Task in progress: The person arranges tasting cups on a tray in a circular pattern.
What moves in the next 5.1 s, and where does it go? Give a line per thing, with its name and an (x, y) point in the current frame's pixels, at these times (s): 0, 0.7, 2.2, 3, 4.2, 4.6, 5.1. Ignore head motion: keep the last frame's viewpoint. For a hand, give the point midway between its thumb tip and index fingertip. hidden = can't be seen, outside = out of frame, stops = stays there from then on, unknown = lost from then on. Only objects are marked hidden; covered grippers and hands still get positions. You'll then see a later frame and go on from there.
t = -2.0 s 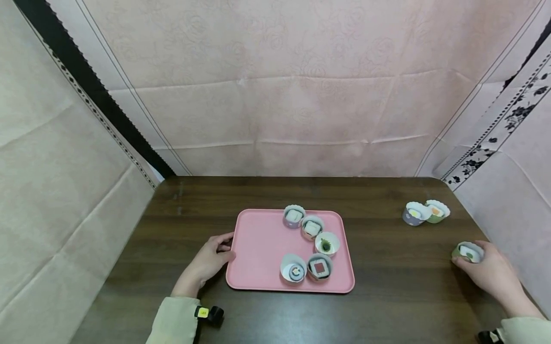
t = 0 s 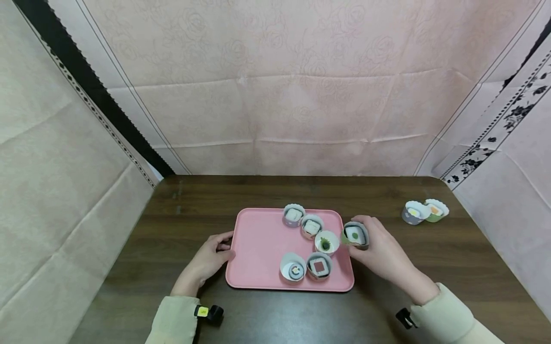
green paper cup with green-centered sushi: (355, 235) (320, 236) (267, 259) stops
right hand: (350, 234) (316, 236) (262, 259) (264, 257) (362, 222) (392, 216) (421, 213)

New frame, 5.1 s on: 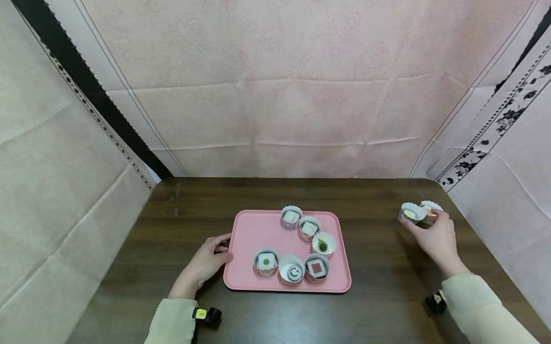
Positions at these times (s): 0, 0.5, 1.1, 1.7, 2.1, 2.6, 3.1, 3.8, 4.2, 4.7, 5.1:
purple paper cup with yellow-centered sushi: (412, 214) (412, 213) (402, 211) (395, 213) (392, 214) (380, 208) (330, 211) (275, 228) (271, 231) (269, 236) (266, 239)
right hand: (416, 214) (414, 212) (401, 210) (395, 210) (390, 214) (378, 208) (327, 213) (273, 229) (267, 231) (265, 237) (266, 239)

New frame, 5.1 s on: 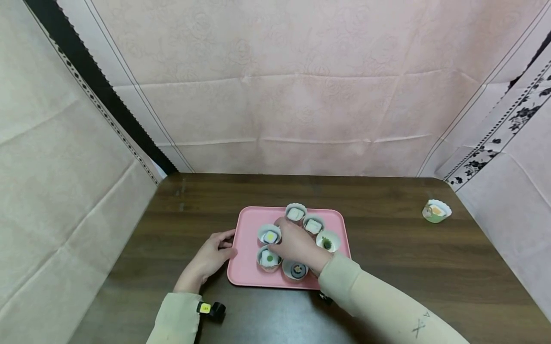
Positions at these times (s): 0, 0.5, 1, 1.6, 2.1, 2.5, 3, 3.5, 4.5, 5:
green paper cup with orange-centered sushi: (437, 211) (437, 211) (437, 211) (437, 211) (437, 211) (437, 208) (432, 211) (427, 212) (393, 200) (321, 200)
right hand: (269, 236) (269, 237) (294, 217) (379, 197) (429, 198) (437, 204) (431, 210) (428, 212) (391, 197) (317, 200)

